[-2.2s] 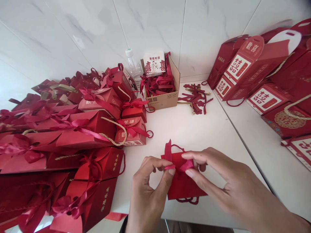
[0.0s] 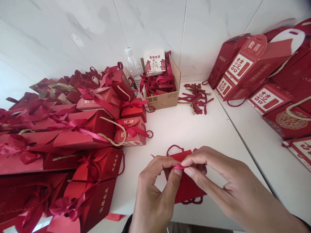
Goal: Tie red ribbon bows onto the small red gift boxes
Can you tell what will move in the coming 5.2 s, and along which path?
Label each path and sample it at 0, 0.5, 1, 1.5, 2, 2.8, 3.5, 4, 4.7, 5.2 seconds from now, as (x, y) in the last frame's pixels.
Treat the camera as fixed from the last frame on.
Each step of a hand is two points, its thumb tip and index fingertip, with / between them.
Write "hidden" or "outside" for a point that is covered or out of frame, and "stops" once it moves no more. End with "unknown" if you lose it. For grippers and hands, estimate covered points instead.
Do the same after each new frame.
small red gift box with cord handles: (185, 178) (189, 179) (189, 179) (190, 181) (190, 181) (189, 180) (187, 179) stops
red satin ribbon: (179, 167) (177, 164) (184, 171) (184, 167) (184, 165) (178, 171) (181, 175) stops
left hand: (179, 166)/(183, 166) (180, 161)/(181, 171) (187, 172)/(199, 175) (189, 167)/(190, 187) (180, 156)/(186, 175) (177, 175)/(185, 165) (171, 172)/(182, 176) (169, 173)/(179, 179) (171, 176)/(172, 174) (169, 177)/(171, 183)
right hand: (190, 166)/(183, 169) (193, 178)/(177, 172) (193, 170)/(182, 171) (194, 165)/(180, 157) (193, 164)/(185, 162) (186, 165)/(175, 163) (184, 170)/(183, 179) (183, 168)/(184, 178) (188, 167)/(185, 173) (190, 165)/(184, 165)

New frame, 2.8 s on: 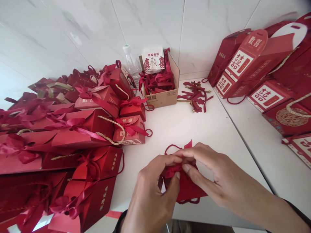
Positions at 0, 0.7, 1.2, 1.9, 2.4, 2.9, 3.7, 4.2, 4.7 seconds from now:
small red gift box with cord handles: (187, 178) (185, 177) (184, 177) (184, 177) stops
left hand: (175, 173)/(183, 164) (169, 171)/(180, 174) (168, 171)/(177, 177) (169, 174)/(170, 172) (167, 176)/(170, 181) (162, 174)/(167, 184) (162, 178)/(164, 175) (158, 181)/(157, 169) (159, 173)/(161, 178)
right hand: (184, 163)/(173, 161) (182, 168)/(182, 177) (181, 167)/(182, 176) (186, 165)/(183, 171) (188, 163)/(182, 163) (190, 159)/(189, 167) (192, 163)/(188, 163) (194, 162)/(191, 163) (194, 162)/(196, 168)

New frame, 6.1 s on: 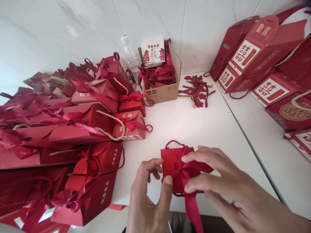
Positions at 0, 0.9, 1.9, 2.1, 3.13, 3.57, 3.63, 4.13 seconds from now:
left hand: (164, 172)/(163, 165) (166, 172)/(165, 184) (167, 171)/(163, 185) (165, 171)/(164, 182) (168, 191)/(166, 188) unknown
right hand: (202, 179)/(189, 186) (195, 158)/(187, 147) (193, 151)/(188, 150) (194, 151)/(188, 155) (201, 158)/(197, 148) (207, 152)/(201, 146) (209, 152)/(202, 145) (214, 146)/(209, 141)

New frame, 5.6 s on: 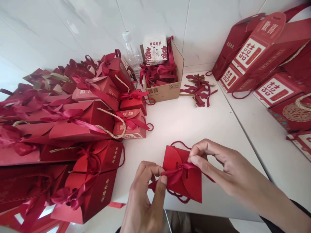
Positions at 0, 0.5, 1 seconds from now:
small red gift box with cord handles: (183, 173) (186, 178) (189, 178)
red satin ribbon: (182, 168) (186, 171) (188, 169)
left hand: (163, 172)/(166, 181) (175, 176)/(177, 169) (177, 176)/(181, 172)
right hand: (193, 154)/(192, 159) (198, 161)/(196, 160) (199, 153)/(197, 155)

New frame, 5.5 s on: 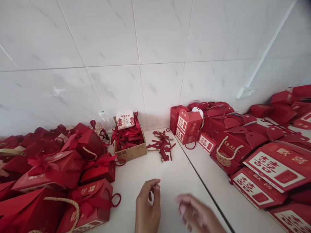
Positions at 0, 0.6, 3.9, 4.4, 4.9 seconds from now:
red double-happiness box with white-lined flaps: (190, 121) (184, 122) (158, 187) stops
red double-happiness box with rounded flap: (278, 167) (278, 167) (278, 167) (274, 161) (302, 172)
left hand: (158, 182)/(160, 182) (147, 193)/(153, 192) (163, 193)/(141, 173) (169, 192)/(149, 170) (166, 195)/(140, 171)
right hand: (178, 210)/(173, 207) (187, 113)/(188, 112) (184, 119)/(188, 112) (275, 156)/(287, 140) outside

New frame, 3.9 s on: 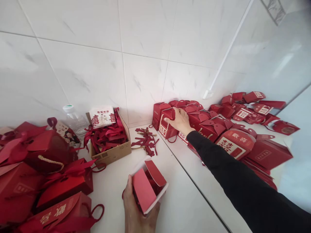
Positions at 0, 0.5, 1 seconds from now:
red double-happiness box with rounded flap: (235, 144) (232, 143) (250, 146)
left hand: (153, 191)/(126, 177) (159, 188)/(136, 172) (157, 192)/(125, 175)
right hand: (166, 116)/(169, 110) (231, 139)/(236, 128) (262, 138)/(258, 127)

